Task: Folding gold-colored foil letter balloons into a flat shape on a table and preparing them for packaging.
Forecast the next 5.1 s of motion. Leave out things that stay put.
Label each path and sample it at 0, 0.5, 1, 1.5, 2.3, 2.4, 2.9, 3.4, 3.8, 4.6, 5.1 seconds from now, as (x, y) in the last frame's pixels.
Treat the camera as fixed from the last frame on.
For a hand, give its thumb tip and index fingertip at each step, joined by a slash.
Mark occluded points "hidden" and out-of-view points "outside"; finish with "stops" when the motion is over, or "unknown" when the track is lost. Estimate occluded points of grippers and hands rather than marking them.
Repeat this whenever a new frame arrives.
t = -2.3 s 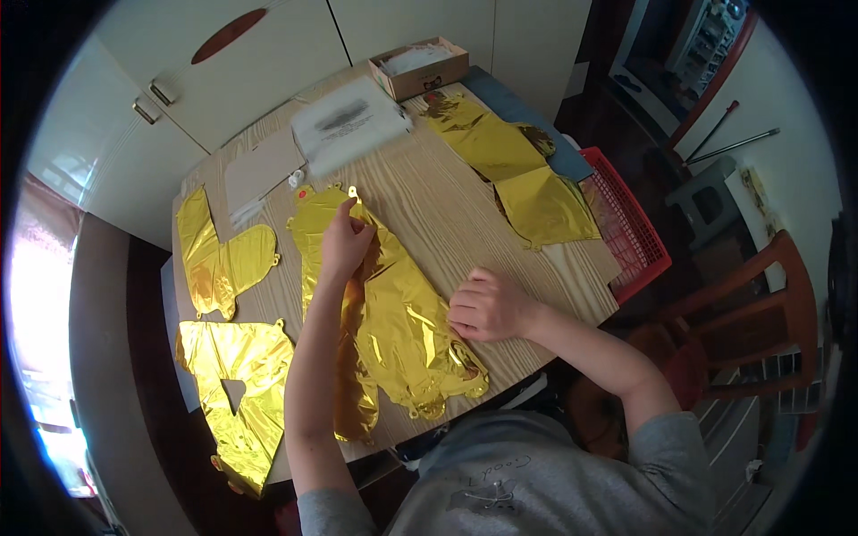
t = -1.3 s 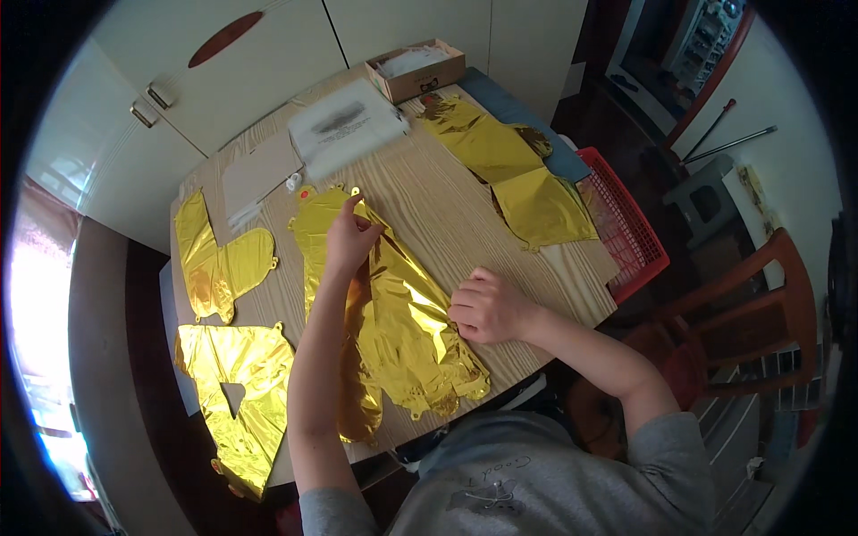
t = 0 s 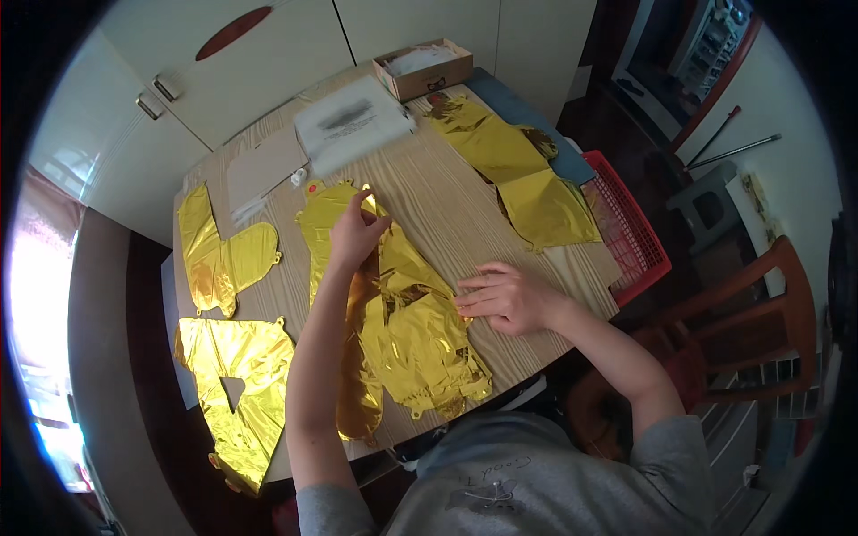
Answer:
left hand: (385, 224)/(367, 193) (389, 214)/(375, 188) (395, 213)/(382, 181) (428, 275)/(405, 233) (435, 277)/(394, 203) (435, 278)/(393, 203) (438, 274)/(393, 202) (440, 267)/(391, 196) (416, 230)/(382, 181) (399, 203)/(366, 163) unknown
right hand: (490, 312)/(466, 313) (488, 314)/(466, 315) (489, 314)/(469, 313) (487, 314)/(468, 312) (483, 303)/(466, 300) (472, 291)/(450, 289) (485, 307)/(461, 308) (499, 315)/(473, 320) (497, 316)/(472, 320) (447, 241)/(418, 240) (481, 283)/(450, 287)

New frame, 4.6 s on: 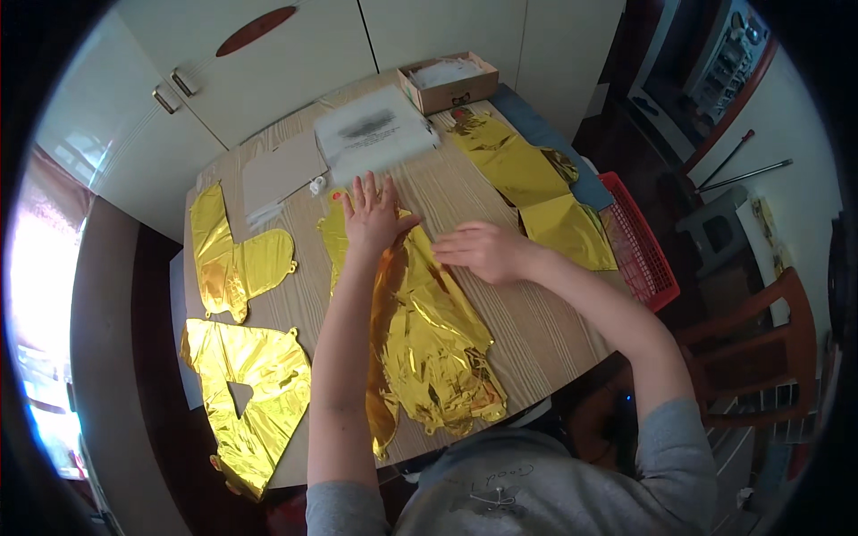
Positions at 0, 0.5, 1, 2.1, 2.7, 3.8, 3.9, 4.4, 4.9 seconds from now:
right hand: (466, 262)/(437, 260) (497, 306)/(466, 308) (526, 341)/(501, 345) unknown

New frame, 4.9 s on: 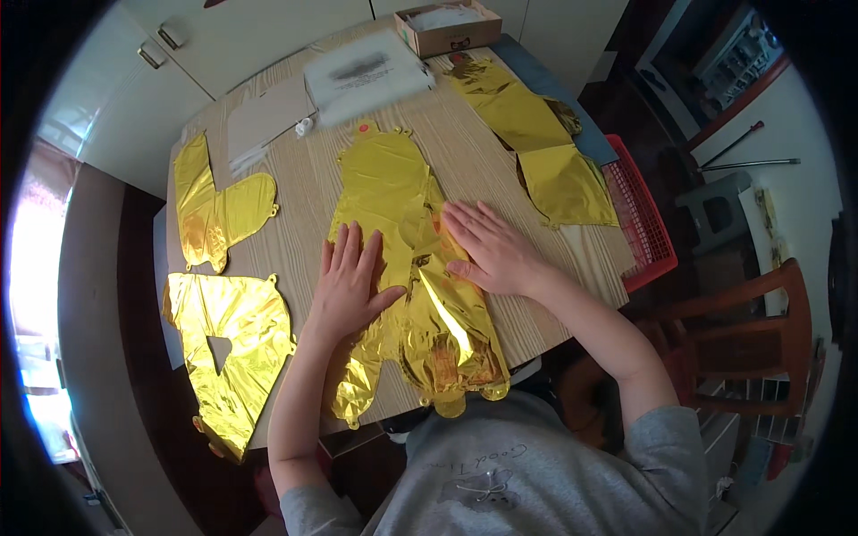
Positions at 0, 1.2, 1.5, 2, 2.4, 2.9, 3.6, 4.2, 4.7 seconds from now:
left hand: (402, 289)/(373, 230) (410, 299)/(393, 243) (410, 298)/(394, 242) (409, 292)/(392, 236) unknown
right hand: (447, 268)/(447, 211) (444, 263)/(445, 205) (443, 263)/(443, 207) (516, 384)/(505, 384) (510, 385)/(504, 388) (513, 397)/(508, 399) (490, 302)/(484, 253) (452, 281)/(452, 223) (465, 289)/(426, 214)

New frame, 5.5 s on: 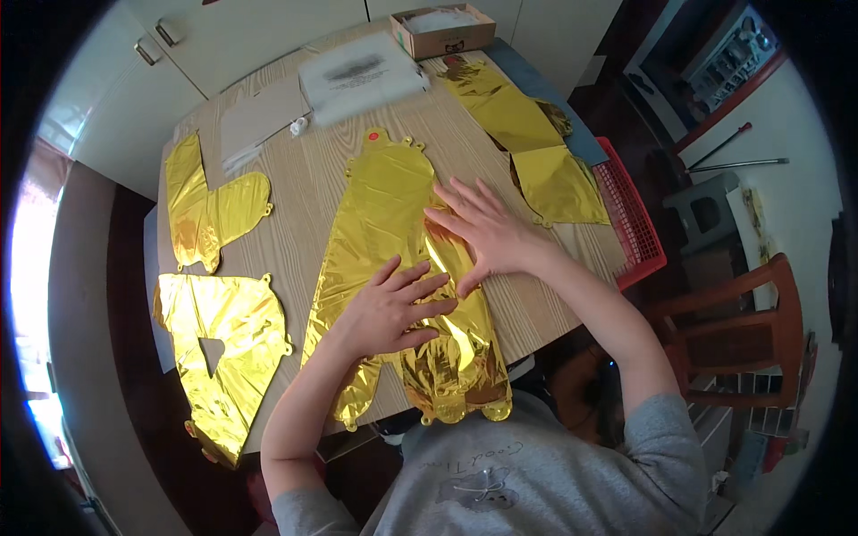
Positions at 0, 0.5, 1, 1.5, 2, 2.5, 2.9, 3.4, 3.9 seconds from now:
large gold foil letter balloon with red dot: (404, 271) (407, 269) (408, 270) (405, 272) (408, 271) (409, 271) (407, 275) (397, 274) (388, 261)
right hand: (457, 288)/(430, 210) (479, 309)/(459, 244) (495, 339)/(460, 243) (493, 338)/(461, 237) (490, 337)/(462, 234) unknown

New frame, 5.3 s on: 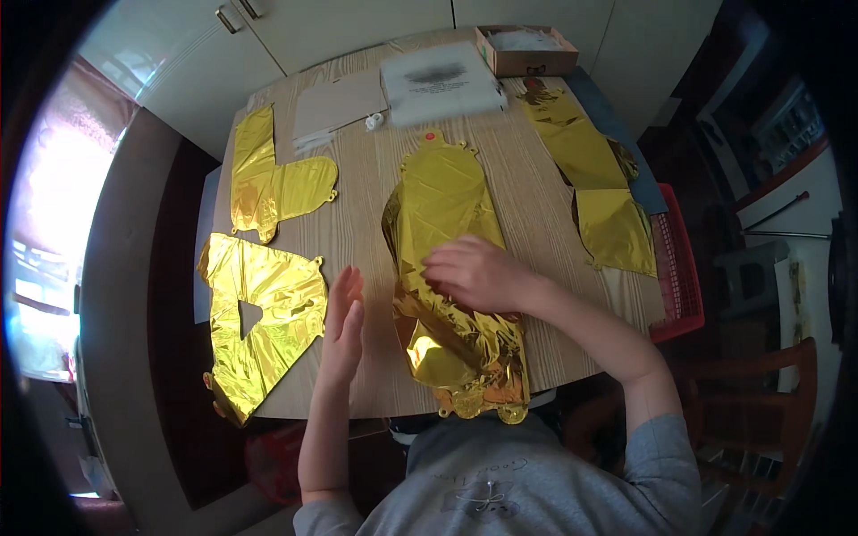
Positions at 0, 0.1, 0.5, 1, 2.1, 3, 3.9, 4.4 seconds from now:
left hand: (356, 300)/(347, 266) (353, 306)/(351, 269) (400, 327)/(385, 271) (359, 325)/(357, 278) (410, 294)/(396, 248) (426, 308)/(399, 247) (411, 380)/(396, 350) (439, 386)/(429, 353)
right hand: (442, 293)/(425, 270) (435, 309)/(409, 286) (430, 320)/(405, 280) (423, 321)/(391, 276) (492, 315)/(484, 305) (496, 318)/(488, 315) (448, 329)/(431, 310) (455, 350)/(428, 338)

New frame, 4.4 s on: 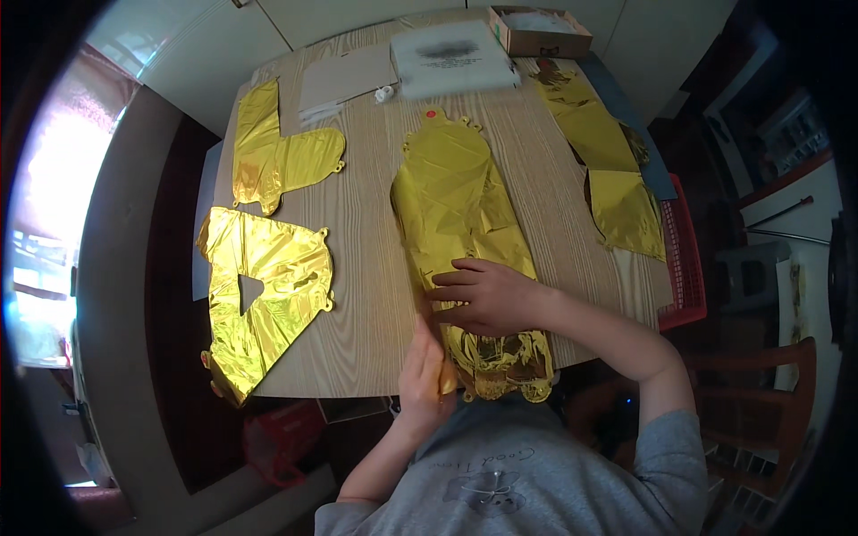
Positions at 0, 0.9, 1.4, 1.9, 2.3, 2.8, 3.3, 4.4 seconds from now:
left hand: (446, 363)/(438, 328) (453, 321)/(444, 268) (438, 279)/(423, 214) unknown
right hand: (463, 327)/(436, 313) (487, 271)/(485, 264) (496, 274)/(491, 275) (497, 278)/(492, 278) (496, 279)/(490, 278) (495, 280)/(487, 277) (494, 277)/(484, 272) (456, 336)/(437, 312)

